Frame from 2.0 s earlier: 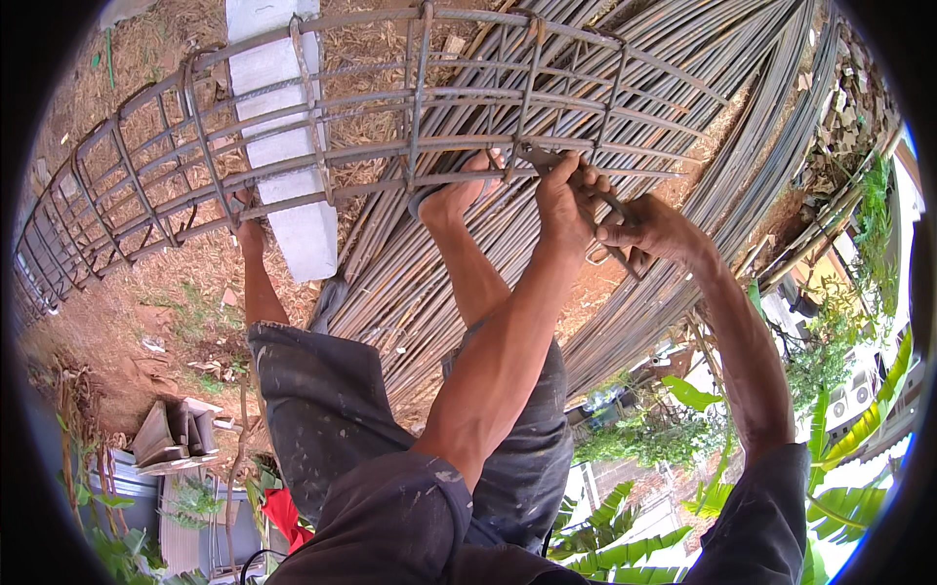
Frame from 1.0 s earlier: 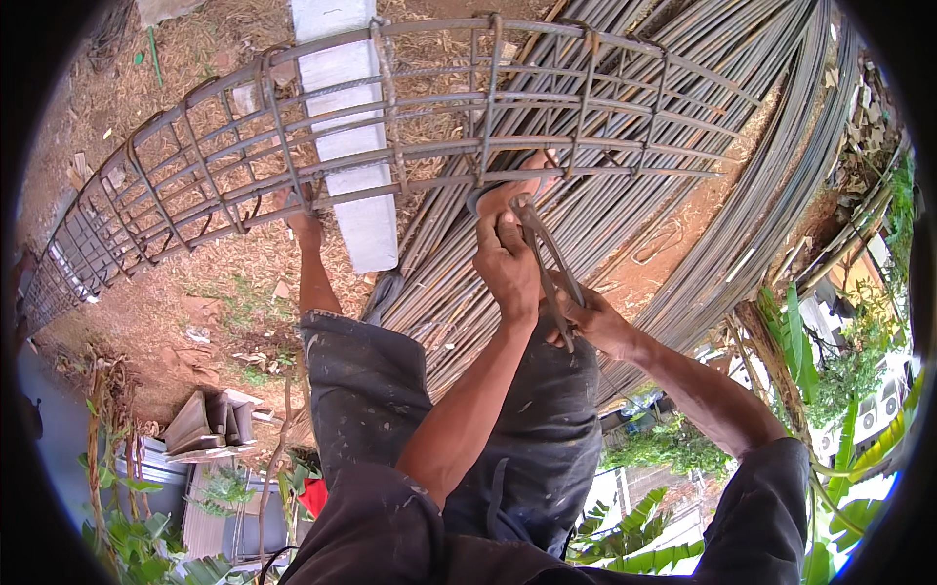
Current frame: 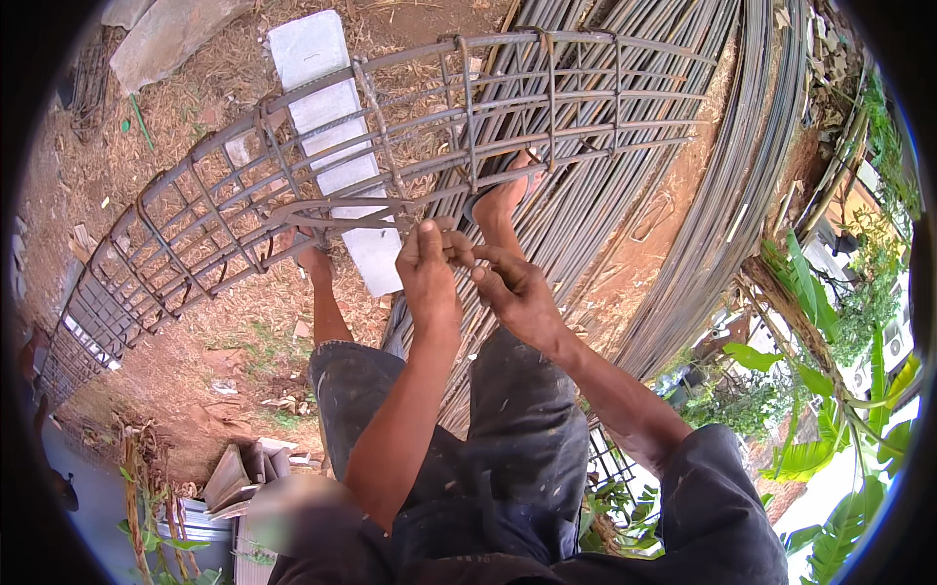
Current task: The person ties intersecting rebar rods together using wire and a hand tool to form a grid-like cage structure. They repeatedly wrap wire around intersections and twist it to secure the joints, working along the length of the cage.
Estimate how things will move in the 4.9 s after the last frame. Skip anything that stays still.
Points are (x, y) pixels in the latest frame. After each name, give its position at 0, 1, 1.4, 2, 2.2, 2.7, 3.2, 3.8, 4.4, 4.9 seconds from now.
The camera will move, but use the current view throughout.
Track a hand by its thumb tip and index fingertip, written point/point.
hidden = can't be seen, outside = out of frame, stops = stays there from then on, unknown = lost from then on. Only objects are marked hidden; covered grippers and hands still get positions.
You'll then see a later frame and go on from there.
thin tie wire: (466, 260) (555, 132) (544, 110) (535, 99) (534, 98) (537, 102) (541, 143) (452, 107) (459, 110) (472, 113)
left hand: (424, 218)/(453, 223) (528, 112)/(514, 91) (528, 100)/(512, 92) (519, 88)/(511, 90) (523, 83)/(514, 81) (530, 97)/(526, 90) (500, 144)/(501, 131) (438, 98)/(431, 84) (450, 106)/(443, 93) (456, 109)/(462, 96)
right hand: (471, 277)/(465, 263) (571, 128)/(561, 120) (556, 111)/(543, 104) (543, 98)/(557, 106) (541, 99)/(552, 105) (541, 100)/(540, 108) (568, 137)/(558, 134) (475, 110)/(468, 104) (470, 113)/(472, 114) (485, 131)/(479, 123)

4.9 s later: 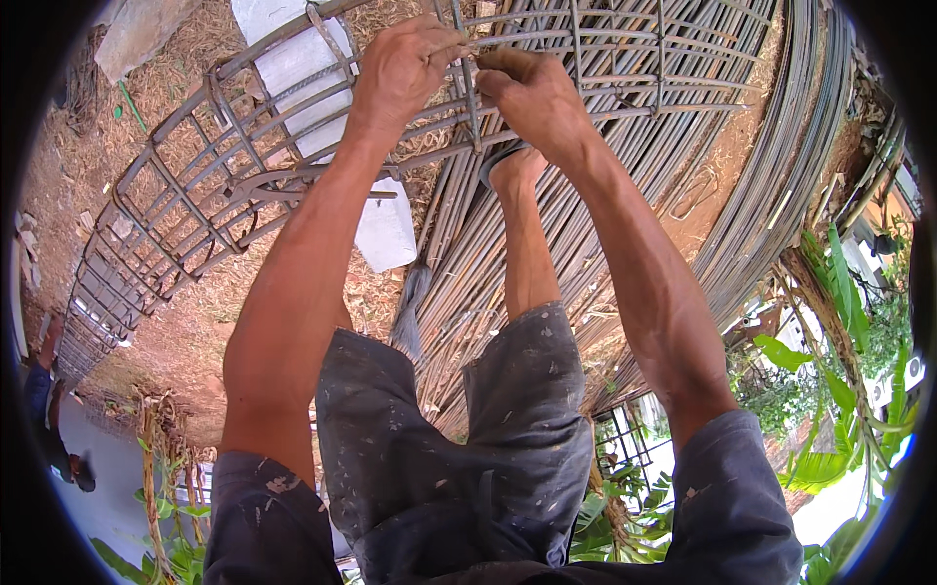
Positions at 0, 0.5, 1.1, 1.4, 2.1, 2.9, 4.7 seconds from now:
long-handled metal pincers: (297, 184) (297, 184) (297, 184) (311, 180) (502, 19) (554, 49) (587, 51)
thin tie wire: (474, 56) (490, 73) (490, 72) (470, 87) (451, 119) (508, 70) hidden
left hand: (452, 51)/(460, 34) (468, 58)/(471, 24) (465, 50)/outside (284, 215)/(275, 200) (459, 142)/(475, 143) (522, 57)/(532, 44) (544, 19)/(561, 30)
right hand: (491, 76)/(485, 67) (508, 93)/(508, 89) (517, 100)/(518, 82) (369, 216)/(348, 168) (587, 59)/(505, 17) (623, 65)/(554, 21) (661, 100)/(676, 90)

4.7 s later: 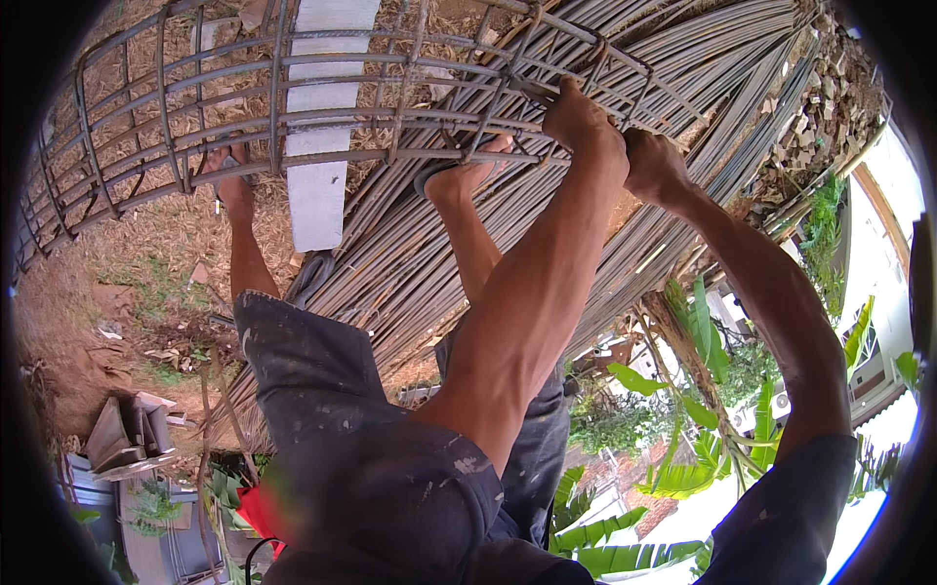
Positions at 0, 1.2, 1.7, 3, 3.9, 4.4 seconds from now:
long-handled metal pincers: (583, 111) (458, 29) (461, 45) (461, 45) (461, 45) (446, 26)
thin tie wire: hidden (410, 388) (293, 272) (398, 122) (358, 149) (391, 129)
left hand: (557, 71)/(564, 85) (356, 262)/(375, 246) (211, 212)/(244, 221) (376, 124)/(375, 122) (372, 123)/(353, 125) (372, 128)/(359, 129)
right hand: (614, 160)/(625, 155) (421, 91)/(476, 68) (300, 256)/(301, 240) (419, 115)/(418, 108) (322, 171)/(320, 144) (429, 72)/(454, 49)

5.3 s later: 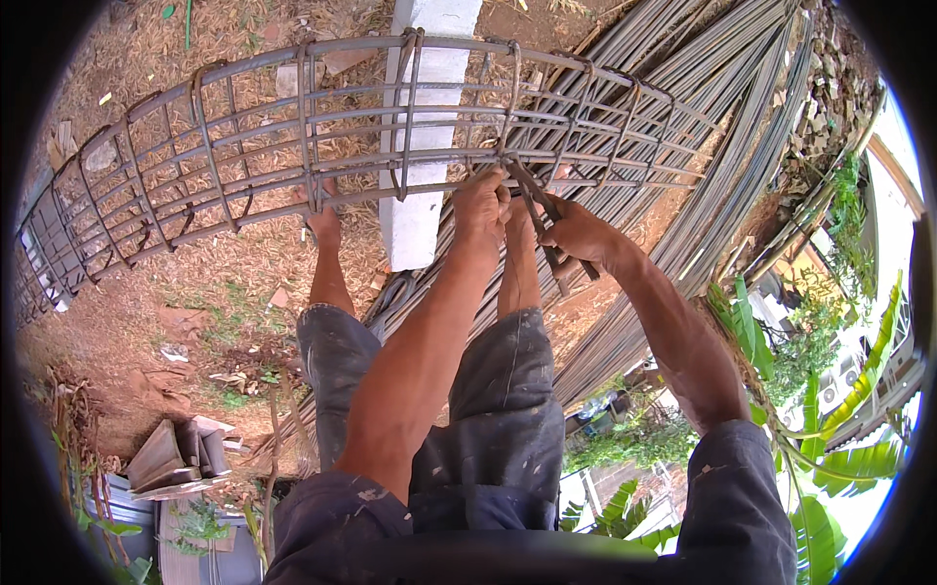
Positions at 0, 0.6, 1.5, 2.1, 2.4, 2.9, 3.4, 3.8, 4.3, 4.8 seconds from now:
long-handled metal pincers: (545, 219) (547, 203) (570, 173) (551, 219) (519, 245) (501, 85) (503, 77) stops
thin tie wire: (507, 197) (586, 296) (623, 291) (597, 325) (543, 357) (466, 358) (354, 295) (334, 232) (342, 158) (349, 146)
left hand: (499, 168)/(505, 172) (524, 161)/(546, 166) (566, 152)/(566, 156) (546, 164)/(543, 184) (481, 204)/(488, 215) (426, 253)/(437, 242) (306, 231)/(324, 230) (289, 199)/(302, 192) (260, 124)/(262, 113) (286, 126)/(293, 104)
right hand: (540, 232)/(527, 204) (565, 255)/(579, 205) (606, 220)/(618, 189) (551, 255)/(551, 276) (533, 276)/(510, 278) (504, 112)/(512, 101) (386, 196)/(407, 162) (358, 242)/(352, 230) (415, 192)/(407, 174) (393, 169)/(388, 150)

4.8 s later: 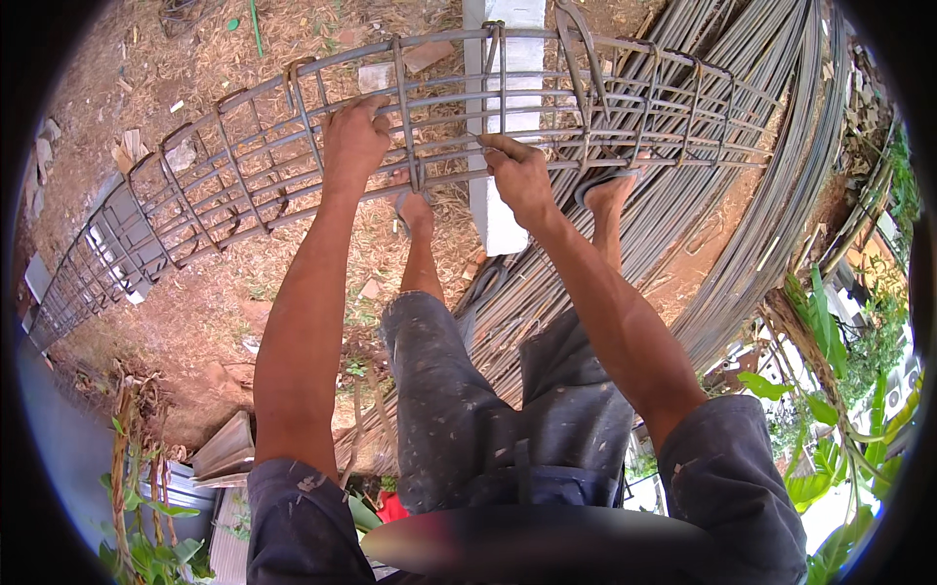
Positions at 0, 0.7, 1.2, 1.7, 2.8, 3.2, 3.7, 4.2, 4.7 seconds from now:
thin tie wire: (442, 132) (500, 98) (489, 101) (488, 104) (454, 153) (419, 115) (438, 120) (425, 130) (428, 126)
left hand: (378, 116)/(382, 97) (485, 86)/(473, 87) (471, 102)/(480, 89) (462, 105)/(485, 90) (374, 138)/(369, 128) (394, 97)/(389, 98) (410, 98)/(404, 97) (411, 121)/(409, 113) (415, 110)/(416, 104)
right hand: (488, 151)/(480, 135) (518, 106)/(510, 107) (490, 108)/(496, 120) (496, 111)/(492, 122) (525, 165)/(515, 154) (439, 131)/(430, 119) (451, 123)/(446, 117) (429, 126)/(428, 132) (427, 134)/(430, 137)

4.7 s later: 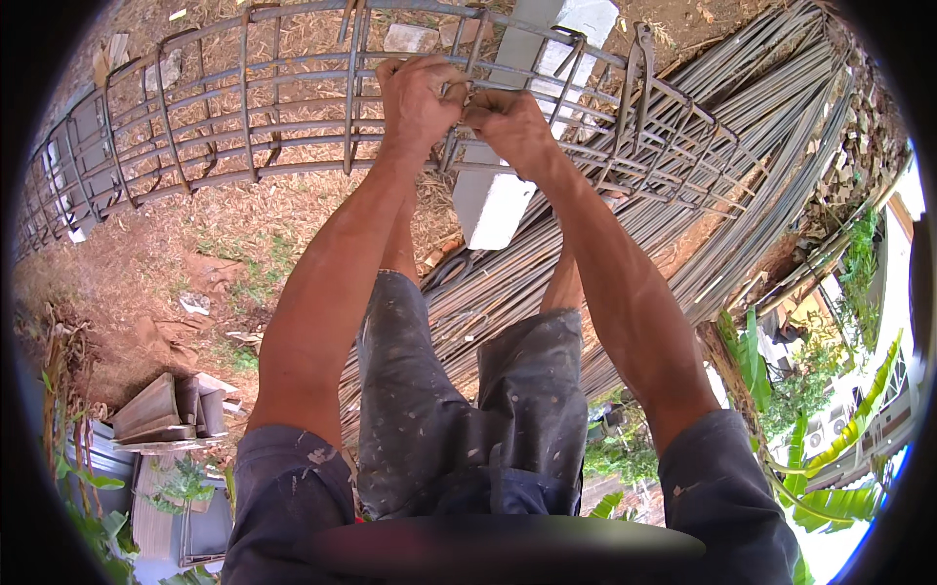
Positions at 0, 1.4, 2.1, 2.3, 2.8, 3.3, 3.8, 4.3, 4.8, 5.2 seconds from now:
long-handled metal pincers: (635, 85) (564, 104) (567, 98) (570, 42) (578, 128) (584, 115) (578, 106) (546, 140) (549, 219) (563, 137)
thin tie wire: (468, 105) (582, 192) (611, 171) hidden hidden hidden hidden hidden (517, 349) (468, 343)
left hand: (459, 85)/(463, 80) (480, 90)/(499, 93) (504, 61)/(528, 59) (501, 49)/(523, 34) (539, 72)/(553, 82) (563, 77)/(557, 102) (522, 65)/(533, 72) (524, 90)/(503, 112) (540, 222)/(544, 240) (470, 248)/(491, 267)
right hand: (469, 114)/(464, 117) (607, 134)/(547, 85) (624, 151)/(598, 65) (621, 23)/(609, 4) (588, 199)/(604, 182) (592, 189)/(595, 148) (594, 183)/(605, 156) (560, 202)/(565, 179) (563, 213)/(550, 198) (525, 167)/(577, 154)

